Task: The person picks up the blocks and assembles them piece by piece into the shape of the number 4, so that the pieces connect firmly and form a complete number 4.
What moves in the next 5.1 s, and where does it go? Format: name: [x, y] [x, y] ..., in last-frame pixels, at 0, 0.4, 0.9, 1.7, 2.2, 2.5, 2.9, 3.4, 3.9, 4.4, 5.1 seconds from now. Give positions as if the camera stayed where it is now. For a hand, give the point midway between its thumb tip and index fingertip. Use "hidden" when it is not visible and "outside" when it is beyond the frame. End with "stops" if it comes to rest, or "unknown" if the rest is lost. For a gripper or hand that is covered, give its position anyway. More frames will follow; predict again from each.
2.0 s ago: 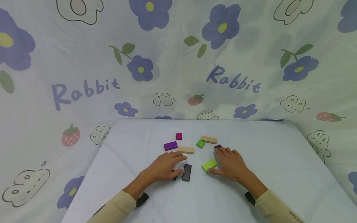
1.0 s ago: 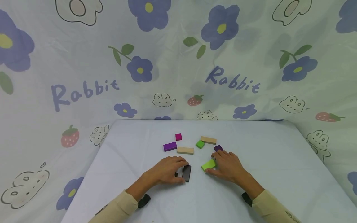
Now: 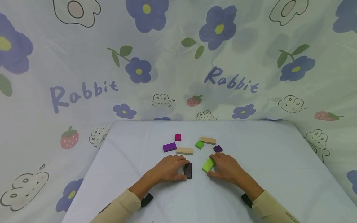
dark brown rectangular block: [188, 170] [189, 169] [191, 166] [194, 165] stops
lime green rectangular block: [208, 165] [208, 167] [206, 174] [200, 180] [198, 182] stops
left hand: [182, 173] [182, 171] [184, 168] [188, 166] stops
right hand: [204, 167] [203, 170] [201, 176] [197, 183] [195, 184] stops

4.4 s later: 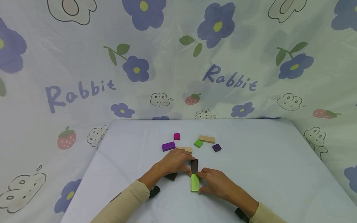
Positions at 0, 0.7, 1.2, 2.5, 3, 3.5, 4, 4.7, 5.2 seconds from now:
left hand: [187, 168] [187, 168] [190, 170] [190, 175] stops
right hand: [191, 186] [193, 185] [194, 180] [206, 159] [208, 154] [209, 152] [211, 150] stops

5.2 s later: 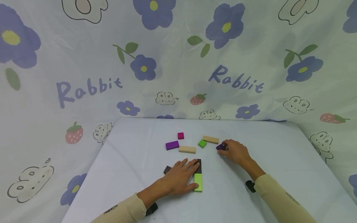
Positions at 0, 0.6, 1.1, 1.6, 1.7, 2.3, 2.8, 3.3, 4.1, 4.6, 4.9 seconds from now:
small dark purple square block: [220, 147] [220, 147] [218, 148] [213, 149] [212, 150] [206, 151] [203, 151] [199, 152] [197, 155] stops
right hand: [216, 150] [217, 150] [214, 149] [209, 151] [207, 152] [202, 153] [198, 152] [194, 154] [192, 156] stops

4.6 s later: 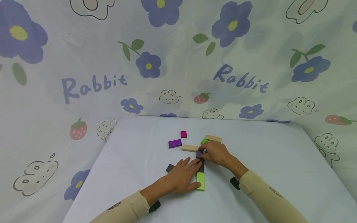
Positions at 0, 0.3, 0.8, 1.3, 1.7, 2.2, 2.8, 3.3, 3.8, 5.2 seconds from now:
right hand: [194, 155] [194, 156] [194, 156] [194, 155] [195, 156] [195, 155] [200, 152] [205, 145] [210, 144] [208, 140]

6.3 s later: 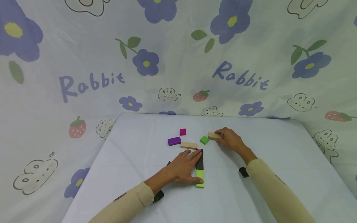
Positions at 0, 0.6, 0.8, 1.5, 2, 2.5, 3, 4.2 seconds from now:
long natural wood block: [215, 136] [217, 141] [217, 143] [212, 150] stops
right hand: [211, 137] [213, 142] [213, 144] [208, 152] [207, 153] stops

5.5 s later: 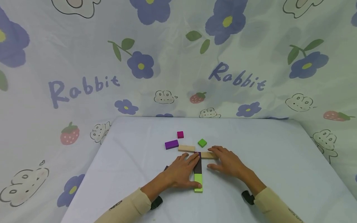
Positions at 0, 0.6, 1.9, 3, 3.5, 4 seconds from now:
right hand: [203, 159] [202, 160] [196, 172] unknown

